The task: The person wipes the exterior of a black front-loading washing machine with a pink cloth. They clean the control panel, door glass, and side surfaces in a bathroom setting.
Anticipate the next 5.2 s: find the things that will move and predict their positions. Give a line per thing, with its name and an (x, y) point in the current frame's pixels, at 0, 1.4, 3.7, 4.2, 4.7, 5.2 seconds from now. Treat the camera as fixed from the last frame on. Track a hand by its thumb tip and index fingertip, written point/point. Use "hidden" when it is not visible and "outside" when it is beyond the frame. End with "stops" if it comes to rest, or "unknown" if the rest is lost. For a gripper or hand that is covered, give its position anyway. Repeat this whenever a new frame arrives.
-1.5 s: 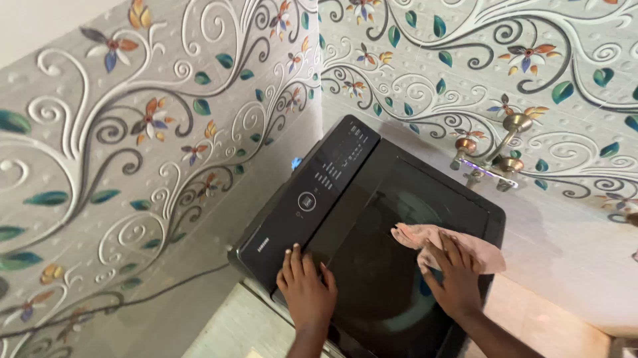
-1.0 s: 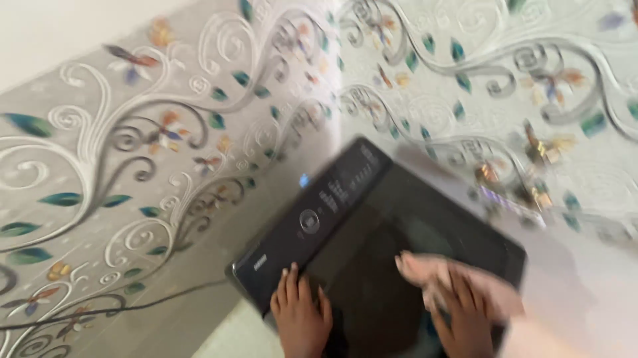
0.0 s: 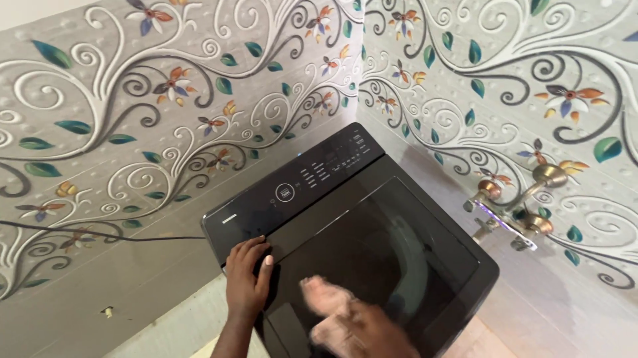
pink cloth: (334, 313) (341, 244) (297, 293) (251, 271) (398, 195) (440, 245)
left hand: (269, 256)/(266, 245) (263, 253)/(249, 244) (252, 243)/(252, 238) (204, 244)/(230, 246) (239, 252)/(244, 254) (242, 248)/(242, 253)
right hand: (348, 342)/(335, 315) (353, 262)/(347, 250) (292, 325)/(293, 312) (256, 291)/(254, 282) (396, 196)/(391, 183) (438, 243)/(437, 229)

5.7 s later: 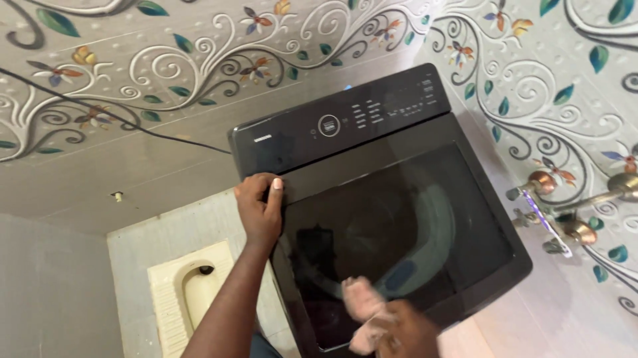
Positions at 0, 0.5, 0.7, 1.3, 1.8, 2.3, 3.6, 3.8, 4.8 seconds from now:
pink cloth: (369, 316) (266, 200) (248, 175) (429, 145) (256, 141) (368, 118) (332, 278) (456, 267) (439, 161)
left hand: (278, 180)/(278, 185) (208, 202)/(232, 203) (213, 211)/(233, 215) (249, 191)/(234, 181) (250, 195)/(226, 184) (261, 195)/(245, 179) (231, 192)/(237, 180) (247, 196)/(231, 184) (249, 197)/(235, 182)
right hand: (383, 335)/(375, 320) (270, 211)/(262, 199) (257, 183)/(248, 172) (434, 127)/(454, 107) (237, 172)/(250, 131) (367, 106)/(371, 76) (330, 315)/(332, 279) (448, 289)/(455, 256) (426, 161)/(433, 158)

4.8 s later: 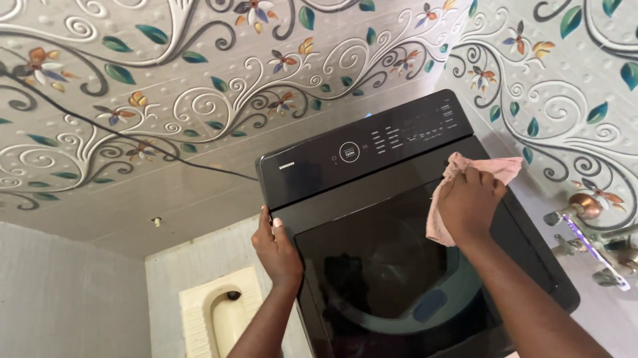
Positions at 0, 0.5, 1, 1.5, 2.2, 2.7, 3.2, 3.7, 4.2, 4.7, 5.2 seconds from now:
pink cloth: (464, 181) (329, 232) (332, 240) (349, 331) (485, 298) (534, 271) (469, 184) (290, 179) (407, 138) (471, 164) (353, 202)
left hand: (277, 223)/(264, 208) (262, 223)/(272, 205) (250, 226)/(275, 210) (249, 231)/(267, 210) (258, 250)/(266, 246) (273, 239)/(274, 245) (278, 228)/(263, 223) (271, 224)/(263, 218) (277, 222)/(267, 220) (272, 220)/(274, 214) (267, 228)/(278, 223)
right hand: (451, 182)/(457, 178) (310, 248)/(314, 243) (312, 254)/(308, 240) outside (505, 349)/(486, 332) (541, 269)/(533, 255) (461, 171)/(474, 156) (274, 219)/(262, 197) (388, 142)/(403, 110) (476, 147)/(504, 148) (324, 220)/(350, 191)

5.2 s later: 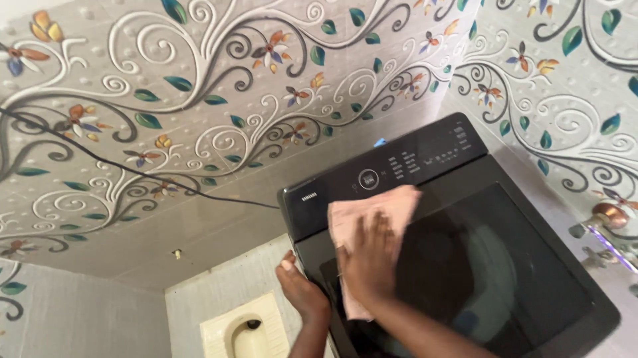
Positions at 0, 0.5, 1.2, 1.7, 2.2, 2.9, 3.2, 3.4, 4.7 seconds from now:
pink cloth: (367, 227) (386, 318) (507, 243) (314, 215) (450, 150) (344, 242) (338, 275) (351, 316) (477, 208)
left hand: (285, 262)/(294, 255) (275, 275)/(288, 266) (296, 263)/(292, 275) (289, 270)/(291, 264) (292, 268)/(288, 268) (287, 265)/(298, 257) (272, 276)/(289, 260) (270, 279)/(285, 263) (294, 266)/(295, 263)
right hand: (340, 247)/(362, 216) outside/(381, 330) (479, 251)/(501, 222) (290, 261)/(293, 220) (434, 157)/(447, 125) (336, 273)/(333, 239) (332, 324)/(321, 292) outside/(339, 340) (459, 215)/(479, 188)

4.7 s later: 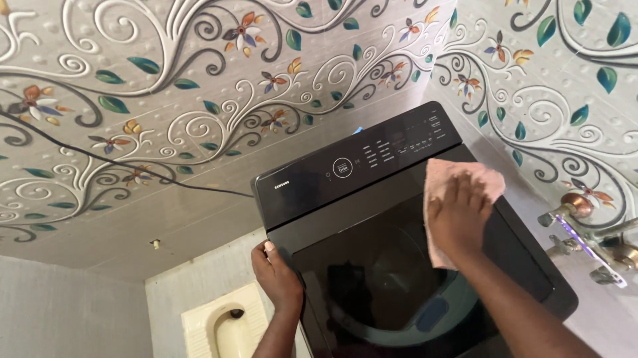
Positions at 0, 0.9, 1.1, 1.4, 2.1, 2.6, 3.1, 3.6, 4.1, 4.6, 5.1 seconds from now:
pink cloth: (454, 194) (340, 291) (361, 331) (494, 281) (359, 325) (324, 247) (363, 234) (477, 207) (520, 282) (464, 302) (332, 337)
left hand: (269, 245)/(271, 243) (267, 252)/(277, 243) (268, 250)/(279, 246) (269, 247)/(278, 244) (274, 245)/(279, 245) (273, 246)/(275, 239) (270, 247)/(273, 246) (271, 247)/(267, 248) (270, 247)/(270, 250) (266, 244)/(264, 248) (261, 245)/(260, 249)
right hand: (436, 200)/(456, 174) (337, 340)/(326, 310) outside (470, 312)/(468, 286) outside/(355, 352) (309, 268)/(304, 257) (351, 251)/(342, 235) (475, 193)/(474, 175) (526, 257)/(531, 248) (454, 342)/(453, 328) outside/(325, 357)

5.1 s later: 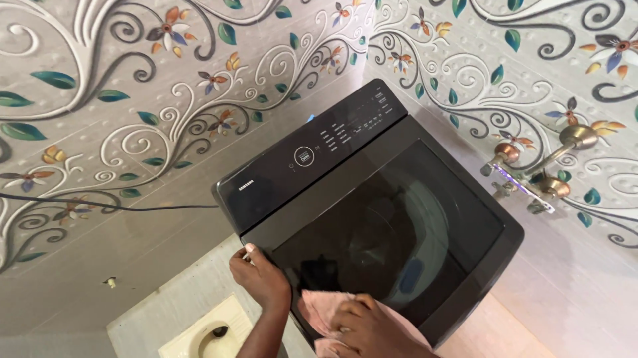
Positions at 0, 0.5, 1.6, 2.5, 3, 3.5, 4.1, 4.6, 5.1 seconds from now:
pink cloth: (339, 318) (442, 205) (415, 177) (345, 272) (307, 243) (430, 163) (409, 182) (308, 241) (387, 323)
right hand: (331, 348)/(336, 340) (429, 216)/(429, 190) (393, 195)/(398, 164) (340, 312)/(327, 283) (309, 270)/(295, 254) (420, 176)/(416, 161) (392, 187)/(397, 169) (299, 268)/(290, 253) (391, 354)/(376, 350)

